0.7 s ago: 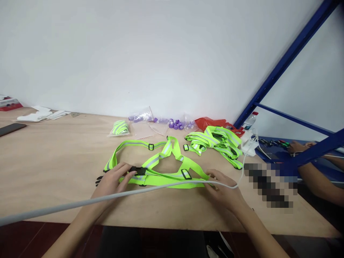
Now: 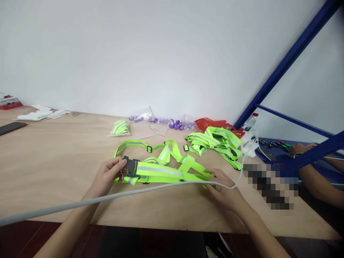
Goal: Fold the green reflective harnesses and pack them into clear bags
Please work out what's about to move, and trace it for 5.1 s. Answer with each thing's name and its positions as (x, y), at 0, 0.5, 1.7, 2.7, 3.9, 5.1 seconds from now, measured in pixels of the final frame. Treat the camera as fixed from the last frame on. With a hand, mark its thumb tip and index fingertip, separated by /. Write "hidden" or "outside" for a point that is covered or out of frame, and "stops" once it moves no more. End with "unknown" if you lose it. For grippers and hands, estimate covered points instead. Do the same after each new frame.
green reflective harness with black buckles: (161, 166) (163, 166) (164, 168) (176, 155) (168, 167) (160, 173)
left hand: (128, 160)/(123, 171) (131, 160)/(135, 157) (154, 156)/(157, 152) (177, 115)/(167, 128) (163, 127)/(163, 128) (160, 122)/(161, 119)
right hand: (206, 182)/(201, 181) (209, 179)/(204, 179) (191, 181)/(186, 180) (162, 164)/(154, 152) (189, 154)/(179, 156) (158, 158)/(156, 139)

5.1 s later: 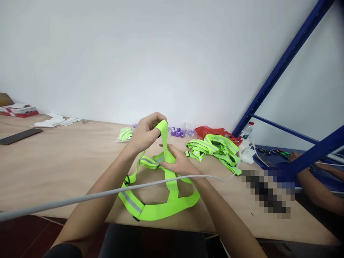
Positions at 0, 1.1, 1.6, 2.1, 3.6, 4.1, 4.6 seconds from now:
green reflective harness with black buckles: (164, 172) (160, 177) (159, 179) (155, 184) (171, 135) (178, 135) (171, 161)
left hand: (165, 129)/(166, 126) (167, 138)/(163, 136) (151, 134)/(155, 127) (153, 150)/(166, 144) (121, 110)/(125, 114) (119, 98)/(116, 103) (76, 60)/(98, 76)
right hand: (162, 160)/(160, 144) (160, 141)/(155, 151) unknown

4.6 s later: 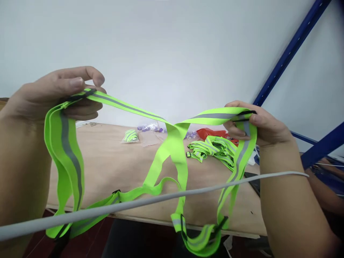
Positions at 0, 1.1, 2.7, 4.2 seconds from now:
green reflective harness with black buckles: (169, 154) (160, 147) (161, 142) (161, 174)
left hand: (99, 76)/(111, 85) (116, 91)/(109, 95) (116, 88)/(110, 92) (152, 136)/(147, 136)
right hand: (248, 117)/(224, 111) (199, 143)/(200, 134) (221, 107)/(220, 117) (180, 140)/(180, 138)

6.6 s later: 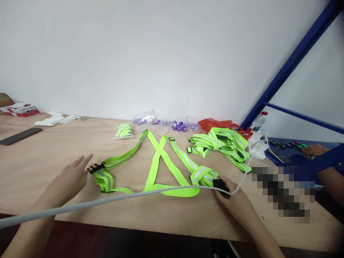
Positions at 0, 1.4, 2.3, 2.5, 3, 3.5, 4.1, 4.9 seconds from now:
green reflective harness with black buckles: (159, 159) (158, 161) (159, 163) (158, 162) (159, 164) (159, 165) stops
right hand: (217, 187)/(216, 175) (222, 186)/(221, 179) (220, 194)/(224, 200) (214, 191)/(213, 188) (207, 190)/(210, 197) (199, 193)/(192, 179) (212, 174)/(203, 172) (203, 180)/(207, 166)

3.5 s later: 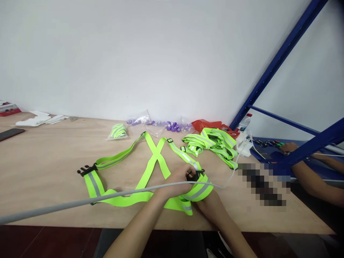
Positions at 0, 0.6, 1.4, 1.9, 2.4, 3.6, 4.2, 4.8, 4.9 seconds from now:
green reflective harness with black buckles: (154, 165) (154, 164) (154, 166) (154, 166) (153, 166) (152, 167) (152, 166) (161, 172) (164, 172)
left hand: (192, 185)/(197, 177) (192, 175)/(205, 166) (200, 179)/(210, 176) (196, 198)/(192, 190) (205, 208)/(199, 204) (198, 155)/(203, 154) (208, 155)/(199, 160) unknown
right hand: (193, 190)/(186, 177) (205, 172)/(196, 170) (196, 177)/(200, 165) (205, 170)/(204, 167) unknown

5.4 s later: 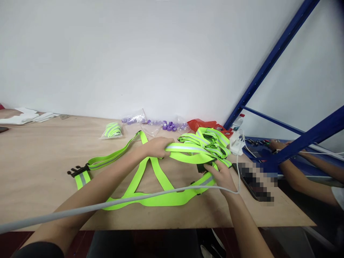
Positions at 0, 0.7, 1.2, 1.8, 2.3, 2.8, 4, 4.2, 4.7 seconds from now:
left hand: (168, 154)/(173, 148) (162, 160)/(166, 155) (169, 142)/(168, 142) (165, 155)/(163, 152) (166, 139)/(166, 137) (164, 131)/(164, 132) (165, 145)/(168, 140) (168, 136)/(171, 135) (211, 248)/(215, 211)

